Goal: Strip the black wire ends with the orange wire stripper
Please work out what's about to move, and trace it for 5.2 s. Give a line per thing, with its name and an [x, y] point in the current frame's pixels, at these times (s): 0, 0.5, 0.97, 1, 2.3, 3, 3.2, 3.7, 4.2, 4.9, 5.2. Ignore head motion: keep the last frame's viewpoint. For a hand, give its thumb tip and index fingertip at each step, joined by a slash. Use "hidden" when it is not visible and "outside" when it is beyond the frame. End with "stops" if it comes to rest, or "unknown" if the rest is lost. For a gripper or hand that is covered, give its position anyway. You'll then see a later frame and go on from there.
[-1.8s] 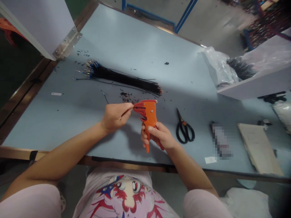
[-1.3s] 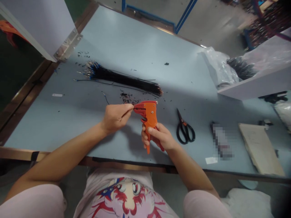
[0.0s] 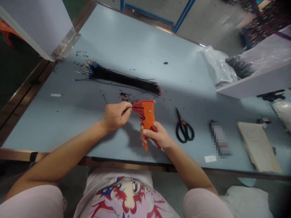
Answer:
orange wire stripper: [148, 118] [156, 115] [149, 114] [150, 114] [152, 113] [149, 117] [149, 118] [150, 118] [151, 117] [157, 112] [159, 111]
single black wire: [122, 114] [120, 111] [118, 109] [118, 109] [115, 107] [121, 114] [121, 114] [121, 114] [122, 115] [121, 114] [115, 110]
left hand: [131, 109]/[131, 109] [127, 104]/[129, 105] [126, 104]/[127, 103] [126, 104]/[127, 103] [125, 101]/[127, 100] [131, 109]/[133, 107] [131, 109]/[133, 108] [131, 109]/[133, 108] [132, 109]/[134, 110] [131, 109]/[133, 107] [138, 122]/[139, 121]
right hand: [142, 132]/[142, 131] [151, 122]/[152, 126] [146, 128]/[143, 120] [147, 128]/[144, 119] [148, 125]/[143, 116] [145, 130]/[140, 127] [145, 130]/[141, 128] [144, 130]/[143, 129] [145, 126]/[148, 134] [149, 123]/[147, 117] [147, 122]/[148, 116]

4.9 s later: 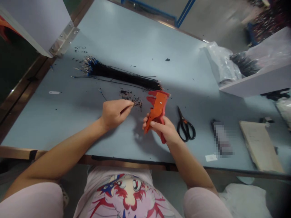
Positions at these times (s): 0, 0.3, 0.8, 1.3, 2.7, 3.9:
orange wire stripper: [158, 110] [160, 110] [164, 107] [159, 108] [150, 121] [150, 122]
single black wire: [121, 112] [115, 108] [107, 104] [105, 103] [118, 108] [120, 111]
left hand: [131, 107]/[134, 106] [139, 120]/[140, 119] [131, 112]/[134, 111] [131, 111]/[133, 109] [140, 117]/[142, 117] [142, 120]/[146, 118]
right hand: [150, 122]/[148, 115] [148, 120]/[149, 114] [153, 113]/[155, 110] [152, 120]/[150, 110] [155, 124]/[142, 126] [153, 127]/[146, 132]

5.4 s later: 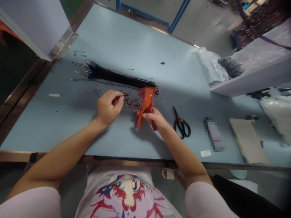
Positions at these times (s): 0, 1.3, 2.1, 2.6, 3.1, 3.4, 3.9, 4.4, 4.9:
orange wire stripper: [147, 104] [149, 117] [150, 117] [160, 109] [150, 115] stops
single black wire: [113, 102] [122, 112] [122, 114] [115, 104] [120, 109] [122, 111] [122, 112] stops
left hand: [123, 98]/[124, 97] [132, 107]/[133, 107] [132, 108]/[134, 110] [125, 101]/[127, 100] [130, 106]/[132, 105] [132, 107]/[133, 107] stops
right hand: [143, 116]/[142, 109] [146, 125]/[141, 126] [147, 124]/[144, 128] [158, 112]/[152, 115] [150, 124]/[142, 124] [147, 124]/[141, 126] [147, 125]/[142, 127] [146, 124]/[143, 127] [149, 124]/[146, 128]

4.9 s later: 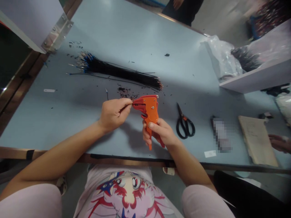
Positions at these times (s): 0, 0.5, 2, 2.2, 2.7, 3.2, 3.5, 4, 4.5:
orange wire stripper: [152, 114] [152, 115] [149, 113] [150, 112] [150, 113] [150, 112] [149, 113] [151, 112] [154, 108]
single black wire: [121, 111] [121, 112] [118, 107] [119, 108] [119, 108] [120, 109] [119, 109] [120, 110] [113, 102]
left hand: [130, 105]/[132, 106] [131, 105]/[132, 106] [129, 103]/[131, 100] [130, 103]/[131, 101] [129, 103]/[131, 101] [130, 104]/[132, 102] [130, 103]/[131, 103] [130, 104]/[131, 106] [123, 96]/[126, 95]
right hand: [148, 124]/[146, 128] [148, 123]/[146, 128] [145, 125]/[140, 119] [145, 125]/[141, 120] [144, 128]/[141, 122] [145, 125]/[141, 123] [144, 123]/[142, 124] [147, 119]/[146, 125] [153, 116]/[148, 116]

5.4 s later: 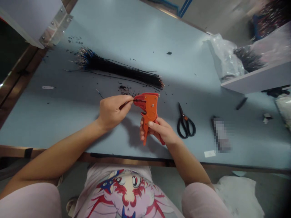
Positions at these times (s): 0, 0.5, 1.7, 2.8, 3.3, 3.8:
single black wire: [120, 108] [121, 109] [115, 103] [120, 107] [120, 108] [117, 105]
left hand: [131, 102]/[134, 102] [131, 102]/[133, 104] [127, 97]/[128, 96] [131, 102]/[132, 101] [131, 102]/[134, 102] [130, 100]/[131, 99]
right hand: [148, 123]/[142, 124] [148, 122]/[144, 125] [150, 120]/[145, 118] [149, 125]/[142, 122] [150, 123]/[142, 125] [153, 121]/[144, 120]

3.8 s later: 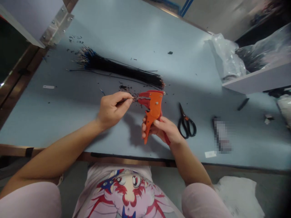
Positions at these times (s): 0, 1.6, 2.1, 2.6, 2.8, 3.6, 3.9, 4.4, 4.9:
orange wire stripper: [155, 110] [159, 106] [157, 104] [158, 109] [158, 111] [151, 114] stops
single black wire: [118, 105] hidden hidden [123, 112] [119, 105] [119, 107] [120, 108] [121, 108] [122, 110]
right hand: [154, 121]/[145, 120] [148, 120]/[146, 113] [144, 121]/[145, 112] [148, 122]/[148, 114] [150, 121]/[148, 114] [148, 130]/[141, 124] [147, 130]/[141, 125] [148, 127]/[143, 126] [148, 125]/[145, 128]

